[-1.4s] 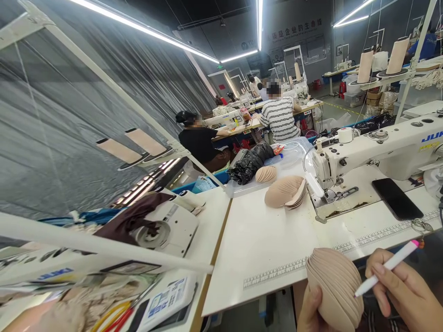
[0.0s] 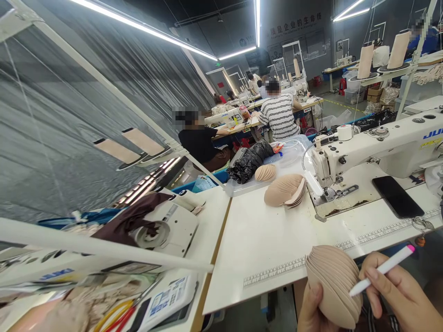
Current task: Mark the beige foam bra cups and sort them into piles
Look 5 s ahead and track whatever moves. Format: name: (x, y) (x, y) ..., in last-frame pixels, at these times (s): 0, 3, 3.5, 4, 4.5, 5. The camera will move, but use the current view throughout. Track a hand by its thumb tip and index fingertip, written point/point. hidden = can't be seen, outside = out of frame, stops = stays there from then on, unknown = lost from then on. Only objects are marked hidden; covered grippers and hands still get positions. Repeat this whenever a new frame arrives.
white marking pen with pink end: (382, 269) hidden (359, 211) stops
stack of beige foam bra cups: (334, 285) (286, 161) stops
stack of beige foam bra cups: hidden (286, 193) (308, 232) (303, 249) (313, 230) (310, 234)
stack of beige foam bra cups: hidden hidden hidden hidden (264, 247) (249, 250)
left hand: (312, 283)/(325, 258) (298, 194)/(293, 183) (301, 244)/(298, 238) (281, 258)/(288, 255) (256, 247)/(256, 237) (288, 237)/(292, 234)

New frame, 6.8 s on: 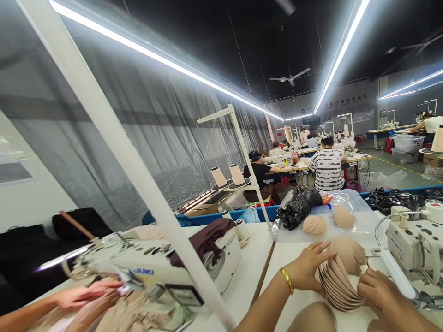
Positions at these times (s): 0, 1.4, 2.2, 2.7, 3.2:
stack of beige foam bra cups: (377, 327) outside outside outside outside
left hand: (329, 309)/(336, 252) (299, 327)/(288, 328) outside unknown
right hand: (365, 295)/(365, 306) outside outside/(394, 315) outside outside

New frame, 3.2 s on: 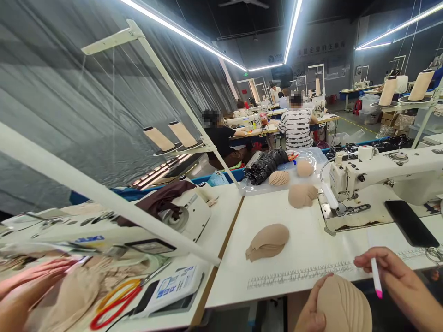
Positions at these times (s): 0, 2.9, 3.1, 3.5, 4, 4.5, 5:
white marking pen with pink end: (375, 274) (382, 271) (387, 269) (386, 273) (384, 276) (382, 279) (379, 282)
right hand: (372, 261)/(362, 257) (380, 260)/(382, 288) (381, 260)/(382, 286) (381, 266)/(382, 294) (380, 263)/(381, 298) (377, 268)/(379, 306) (375, 270)/(376, 308)

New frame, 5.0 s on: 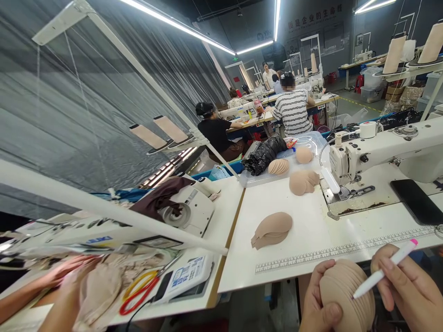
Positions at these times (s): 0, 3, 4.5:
white marking pen with pink end: (385, 268) (381, 253) (378, 257)
stack of beige foam bra cups: (347, 296) (338, 283) (339, 286)
left hand: (335, 313)/(332, 265) (330, 303)/(326, 252) (333, 311)/(329, 250)
right hand: (380, 254)/(381, 290) (373, 245)/(370, 269) (367, 251)/(371, 284)

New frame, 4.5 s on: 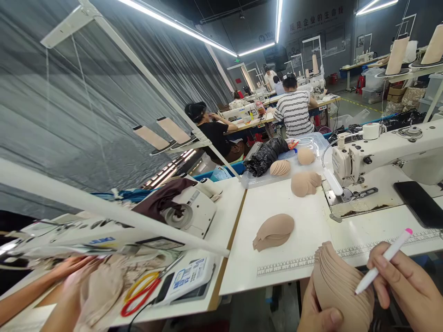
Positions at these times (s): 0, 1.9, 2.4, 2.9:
white marking pen with pink end: (383, 261) hidden hidden (387, 277)
stack of beige foam bra cups: (342, 290) (266, 196) stops
stack of beige foam bra cups: (274, 231) (280, 238) (310, 263) (368, 310)
left hand: (337, 316)/(332, 253) (280, 256)/(282, 226) unknown

